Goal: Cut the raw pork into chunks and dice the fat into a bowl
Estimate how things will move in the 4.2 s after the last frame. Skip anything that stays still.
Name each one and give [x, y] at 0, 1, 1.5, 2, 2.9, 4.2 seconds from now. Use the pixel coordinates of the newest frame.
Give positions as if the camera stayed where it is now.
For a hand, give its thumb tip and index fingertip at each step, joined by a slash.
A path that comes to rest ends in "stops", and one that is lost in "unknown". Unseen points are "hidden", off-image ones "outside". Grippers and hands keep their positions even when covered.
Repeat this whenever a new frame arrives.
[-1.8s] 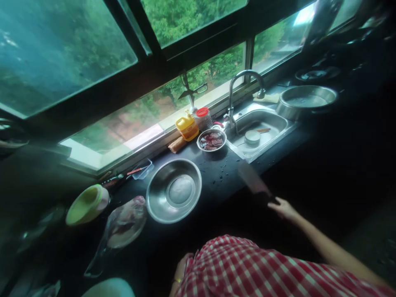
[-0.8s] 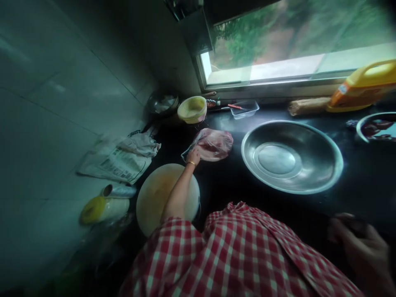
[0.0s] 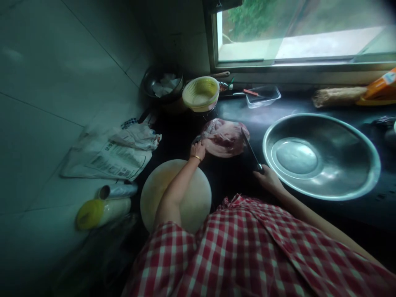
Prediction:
steel cleaver: [250, 148] [256, 144] [257, 139] stops
left hand: [204, 149]/[206, 144] [210, 148]/[211, 148] [212, 137]/[216, 130] [222, 140]/[223, 139] [213, 147]/[215, 143] [220, 145]/[210, 143]
right hand: [254, 172]/[257, 172] [241, 164]/[242, 153] [232, 130]/[234, 133] [252, 132]/[251, 136] [246, 133]/[245, 137] [244, 138]/[241, 141]

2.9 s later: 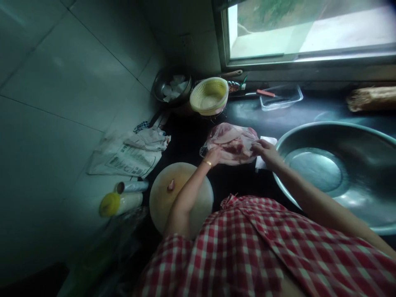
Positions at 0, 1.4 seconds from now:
left hand: [218, 153]/[221, 149] [226, 151]/[216, 147]

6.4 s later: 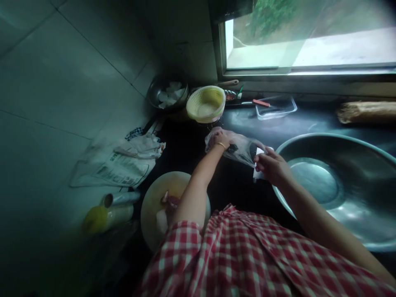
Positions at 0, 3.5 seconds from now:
long fatty piece of raw pork: [218, 139] [105, 201]
left hand: [228, 144]/[227, 137] [48, 226]/[64, 205]

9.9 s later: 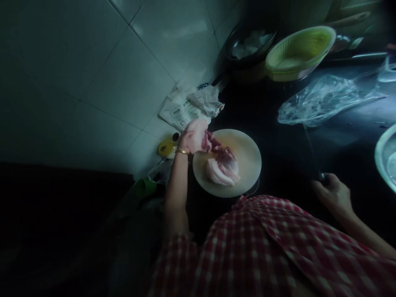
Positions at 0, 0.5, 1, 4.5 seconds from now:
steel cleaver: [311, 150] [285, 154] [259, 157] [305, 141]
long fatty piece of raw pork: hidden [200, 136] [205, 151] [205, 162]

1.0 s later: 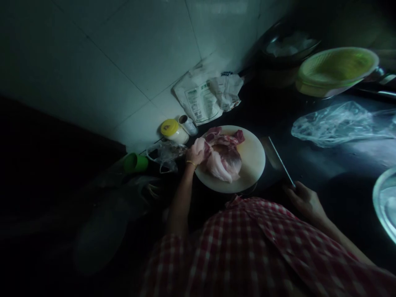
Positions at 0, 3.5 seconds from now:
steel cleaver: [279, 159] [319, 156]
long fatty piece of raw pork: [210, 141] [208, 152]
left hand: [202, 150]/[197, 147] [206, 168]/[200, 163]
right hand: [284, 189]/[289, 193] [308, 183]/[314, 177]

